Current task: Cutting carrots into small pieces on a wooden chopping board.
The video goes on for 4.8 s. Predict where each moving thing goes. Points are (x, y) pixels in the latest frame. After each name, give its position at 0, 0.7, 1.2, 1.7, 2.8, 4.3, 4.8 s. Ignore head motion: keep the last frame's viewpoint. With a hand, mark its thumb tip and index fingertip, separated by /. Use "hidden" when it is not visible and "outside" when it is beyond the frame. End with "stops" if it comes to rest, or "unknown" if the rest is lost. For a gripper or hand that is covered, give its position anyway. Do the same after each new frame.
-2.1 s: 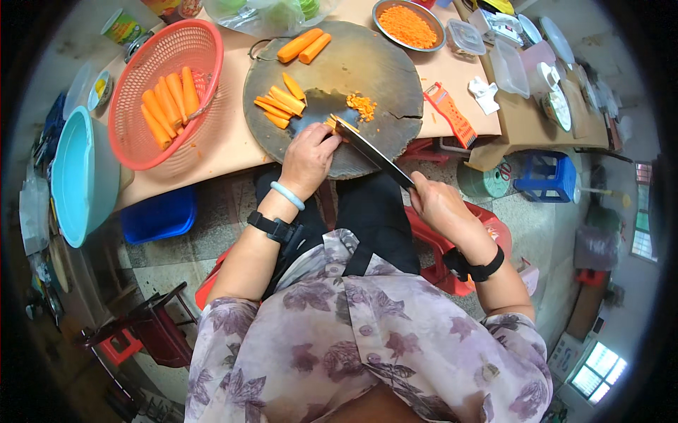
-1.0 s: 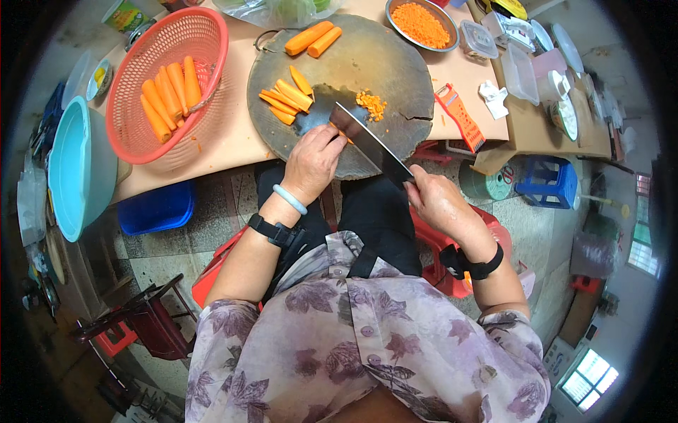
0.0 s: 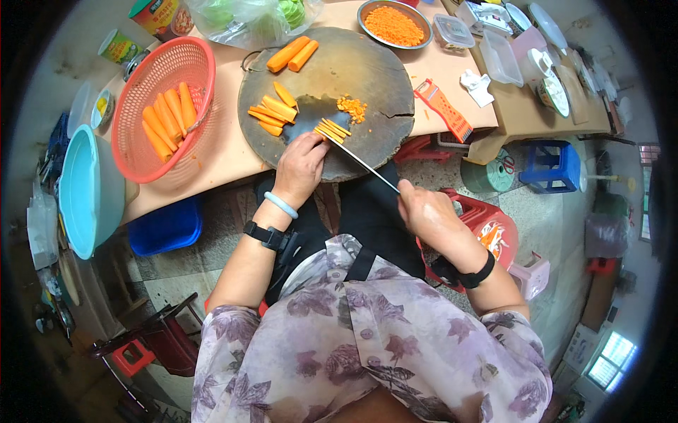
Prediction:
cleaver with black handle: (360, 162) (363, 137) (378, 133) (374, 134) (335, 99) (328, 98) (328, 98)
left hand: (321, 154)/(326, 145) (332, 139)/(332, 128) (336, 139)/(326, 131) (337, 136)/(328, 127) (337, 133)/(334, 130) (360, 104)/(358, 99) (359, 103)/(357, 97)
right hand: (403, 201)/(408, 196) (404, 172)/(412, 168) (410, 174)/(418, 173) (407, 173)/(415, 172) (366, 128)/(374, 125) (472, 153)/(462, 121) outside

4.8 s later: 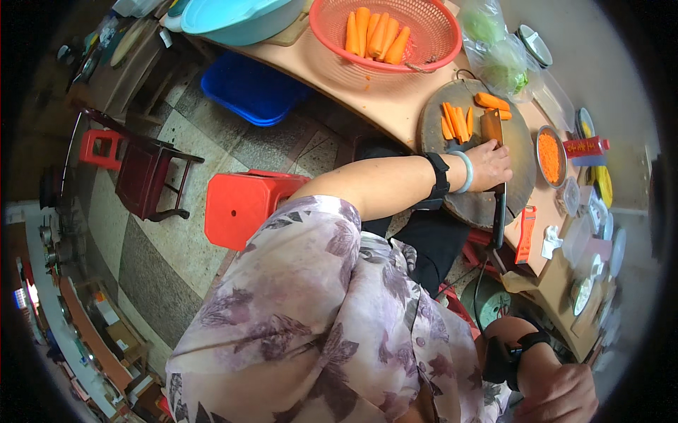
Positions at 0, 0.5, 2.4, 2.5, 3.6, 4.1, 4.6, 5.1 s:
left hand: (497, 177)/(499, 172) (498, 176)/(499, 171) (513, 186)/(516, 177) (513, 186)/(516, 177) (518, 187)/(522, 176) stops
right hand: outside (439, 183)/(463, 83) outside/(296, 395) outside/(300, 379) outside (321, 399)/(334, 347) (512, 195)/(505, 209) (389, 205)/(383, 188)

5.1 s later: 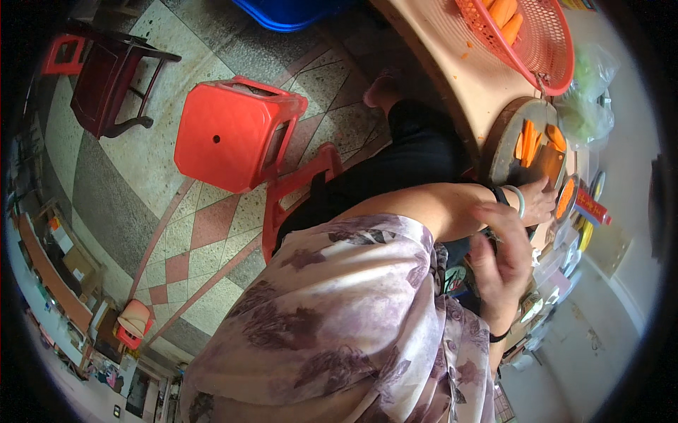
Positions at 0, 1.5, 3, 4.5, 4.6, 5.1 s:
cleaver with black handle: (542, 178) hidden (531, 183) (527, 176) (531, 183) (530, 176)
left hand: (536, 217)/(543, 208) (534, 215)/(543, 209) (512, 181)/(530, 181) (502, 192)/(508, 192) stops
right hand: (472, 237)/(475, 218) (445, 237)/(472, 189) (515, 217)/(516, 220) (510, 214)/(513, 217) stops

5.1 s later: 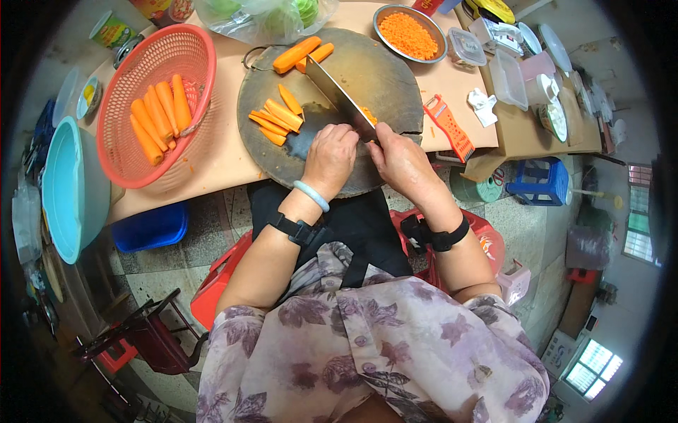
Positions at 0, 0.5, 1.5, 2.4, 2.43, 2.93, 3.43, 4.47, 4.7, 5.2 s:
cleaver with black handle: (342, 99) (347, 105) (335, 105) (337, 104) (333, 106) (337, 102) (332, 107) (388, 97) (409, 137) (367, 147)
bunch of thin carrot strips: (355, 133) (354, 134) (348, 134) (348, 139) (346, 141) (342, 142) (339, 144) hidden hidden hidden
left hand: (352, 144)/(356, 135) (350, 147)/(354, 137) (347, 147)/(349, 140) (345, 150)/(347, 144) (344, 150)/(346, 143) (344, 149)/(345, 144) (337, 149)/(336, 147) (313, 110)/(331, 108) (347, 134)/(344, 119) (364, 117)/(347, 96)
right hand: (371, 146)/(380, 140) (379, 151)/(390, 146) (368, 150)/(380, 144) (367, 151)/(376, 146) (365, 151)/(375, 146) (365, 151)/(373, 144) (358, 154)/(366, 146) (405, 124)/(399, 134) (424, 166)/(420, 174) (371, 175)/(371, 188)

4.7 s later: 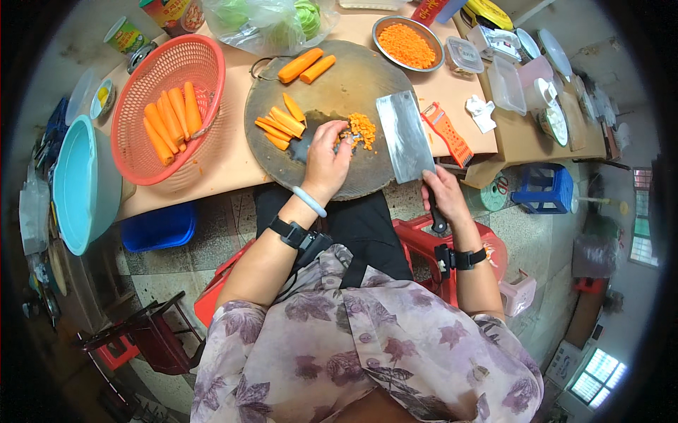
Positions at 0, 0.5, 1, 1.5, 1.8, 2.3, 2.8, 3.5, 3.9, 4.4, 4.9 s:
cleaver with black handle: (407, 142) (367, 152) (348, 147) (412, 78) (430, 63) (447, 94) (442, 95) (400, 140) (352, 154) (364, 136) (359, 125)
small heap of diced carrot: (361, 129) (354, 124) (346, 120) (434, 43) hidden hidden hidden hidden hidden hidden hidden
pile of carrot slabs: (280, 128) (280, 128) (280, 128) (280, 128) (280, 128) (280, 128) (280, 128) (280, 128) (282, 127) (296, 119) (321, 136)
left hand: (346, 139)/(344, 125) (363, 123)/(347, 103) (335, 113)/(328, 103) (410, 51)/(405, 40) (412, 32)/(409, 30) (391, 29)/(383, 29) (389, 39)/(383, 29) (258, 87)/(254, 74) (274, 144)/(274, 124) (304, 134)/(293, 105) (324, 161)/(324, 135)
right hand: (422, 170)/(418, 177) (370, 179)/(371, 192) (347, 178)/(349, 188) (408, 99)/(402, 110) (431, 85)/(425, 94) (450, 120)/(443, 126) (444, 123)/(436, 126) (412, 173)/(410, 178) (377, 189)/(379, 190) (387, 173)/(394, 177) (388, 163)/(399, 164)

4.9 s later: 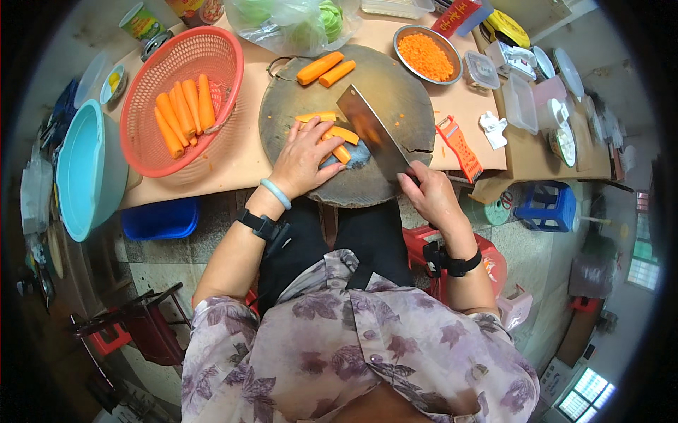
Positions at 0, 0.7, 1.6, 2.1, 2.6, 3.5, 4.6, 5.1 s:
cleaver with black handle: (376, 135) (379, 132) (397, 135) (373, 131) (359, 126) (340, 134) (345, 131) (346, 121)
pile of carrot slabs: (338, 143) (308, 141) (301, 144) stops
tapered carrot slice: (316, 117) (321, 119) (353, 122) (356, 141) stops
left hand: (337, 167)/(340, 142) (358, 175)/(360, 150) (343, 122)/(352, 116) (353, 162)/(360, 151) stops
right hand: (401, 176)/(412, 177) (406, 173)/(412, 172) (418, 180)/(418, 173) (407, 169)/(411, 164) (395, 160)/(402, 158) (389, 165)/(390, 158) (386, 157)/(389, 153) (384, 147)/(386, 145)

